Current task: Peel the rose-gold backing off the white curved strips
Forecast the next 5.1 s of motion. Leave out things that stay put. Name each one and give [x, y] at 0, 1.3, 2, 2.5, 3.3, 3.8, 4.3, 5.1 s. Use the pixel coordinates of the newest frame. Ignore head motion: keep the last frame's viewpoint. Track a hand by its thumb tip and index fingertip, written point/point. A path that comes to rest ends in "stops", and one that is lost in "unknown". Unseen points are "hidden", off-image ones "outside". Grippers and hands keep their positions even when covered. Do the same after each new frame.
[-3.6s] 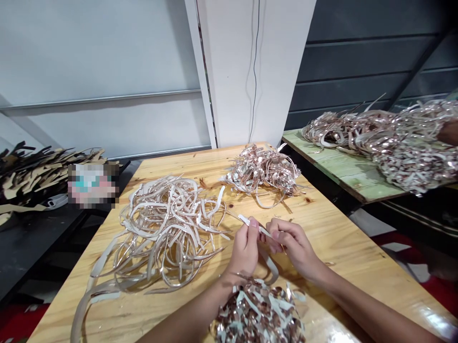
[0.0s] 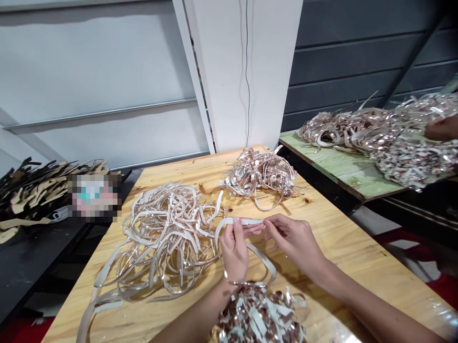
white curved strip: [245, 222] [263, 233] [264, 232] [268, 235] [270, 236] [269, 234] [264, 239] [262, 239]
left hand: [240, 219]/[250, 228] [262, 232]/[268, 248] [254, 227]/[263, 241] unknown
right hand: [266, 224]/[263, 228] [268, 234]/[271, 241] [278, 230]/[280, 235] [286, 228]/[288, 235] [291, 223]/[297, 229] [298, 219]/[304, 225] [283, 221]/[284, 226] [290, 212]/[293, 214]

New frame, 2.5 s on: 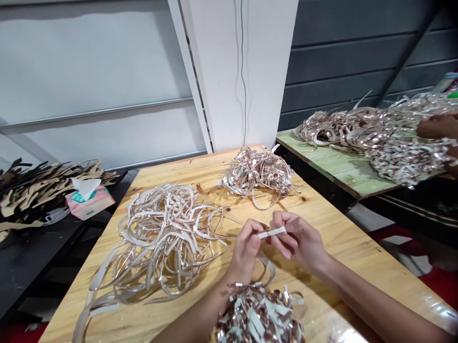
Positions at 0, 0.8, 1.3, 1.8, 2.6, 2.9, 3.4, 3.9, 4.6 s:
thin rose-gold backing strip: hidden hidden hidden hidden [278, 214] [278, 214] [280, 214] [282, 215] [288, 214]
right hand: [283, 227]/[285, 234] [288, 221]/[294, 228] [294, 217]/[301, 223] [280, 219]/[281, 224] [286, 210]/[290, 212] [290, 210]/[296, 213] [295, 208]/[300, 211] [300, 208]/[307, 211] [315, 201]/[321, 204]

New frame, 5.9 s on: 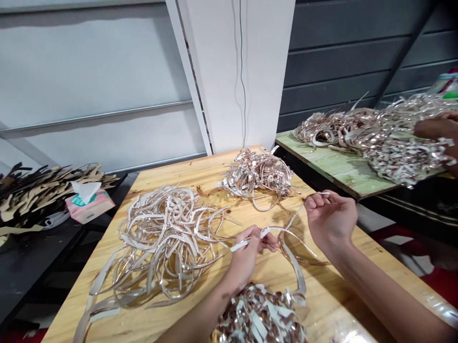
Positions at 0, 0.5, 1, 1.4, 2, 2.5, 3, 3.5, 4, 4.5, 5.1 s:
white curved strip: [260, 234] [260, 236] [257, 236] [250, 235] [246, 229] [244, 232] [244, 230] [244, 233] stops
thin rose-gold backing strip: [295, 215] [294, 217] [289, 217] [272, 222] hidden hidden hidden hidden hidden hidden hidden
left hand: [261, 226]/[272, 242] [262, 227]/[272, 242] [259, 226]/[269, 242] [250, 226]/[261, 235] [238, 222]/[252, 236] unknown
right hand: [328, 198]/[331, 200] [320, 197]/[324, 201] [314, 196]/[314, 201] [274, 218]/[272, 195] [259, 230]/[261, 241] [261, 228]/[261, 240] [266, 221]/[266, 236] [264, 223]/[270, 233] [263, 224]/[270, 235] [262, 228]/[266, 239] [261, 229]/[265, 239]

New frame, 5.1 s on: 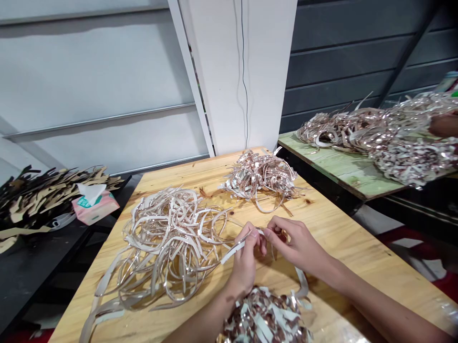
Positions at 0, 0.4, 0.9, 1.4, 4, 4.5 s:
white curved strip: [248, 238] [247, 238] [246, 240] [246, 238] [226, 238] hidden
white curved strip with rose-gold backing: hidden hidden hidden hidden [323, 292] [296, 261]
left hand: [254, 229]/[259, 247] [254, 228]/[258, 247] [255, 229]/[260, 246] [255, 229]/[260, 246] [239, 216]/[250, 225] [231, 202]/[242, 206]
right hand: [265, 231]/[269, 242] [264, 233]/[267, 244] [263, 234]/[267, 246] [264, 234]/[267, 247] [301, 243]/[255, 238] [285, 230]/[291, 233]

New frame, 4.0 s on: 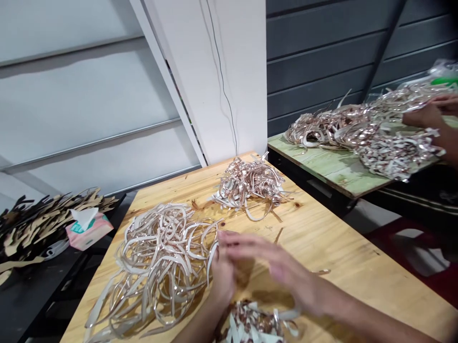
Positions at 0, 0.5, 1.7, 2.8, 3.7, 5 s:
white curved strip with rose-gold backing: [288, 313] [286, 270] [258, 235] [254, 242] [238, 235] [240, 219]
left hand: [223, 231]/[237, 238] [213, 219]/[225, 221] [234, 230]/[239, 242] [239, 236]/[249, 242] [236, 232]/[244, 247] [228, 250]/[253, 246]
right hand: [267, 263]/[230, 258] [275, 239]/[280, 242] [276, 255]/[267, 242] [279, 231]/[276, 234] [259, 223]/[262, 230] [270, 219]/[264, 218]

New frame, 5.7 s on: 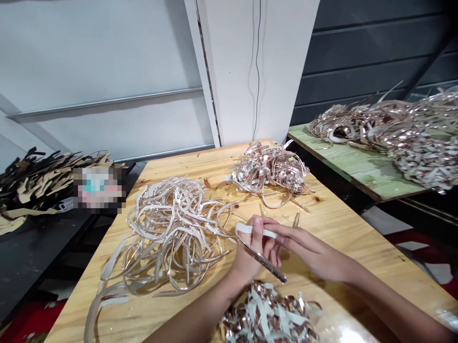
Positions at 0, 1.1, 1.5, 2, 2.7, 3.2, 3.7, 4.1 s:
white curved strip with rose-gold backing: [247, 231] [262, 228] [269, 235] [279, 235] [265, 235] [268, 230] [270, 231] [266, 235]
left hand: [260, 219]/[275, 226] [271, 224]/[269, 252] [276, 237]/[276, 254] [266, 231]/[278, 241] [269, 228]/[271, 247] [261, 223]/[268, 243] [262, 224]/[274, 242] [273, 227]/[278, 246]
right hand: [276, 239]/[253, 230] [281, 233]/[286, 244] [281, 243]/[287, 251] [301, 231]/[305, 239] [275, 233]/[283, 248] [281, 219]/[286, 237] [290, 216]/[297, 235] [288, 215]/[296, 233]

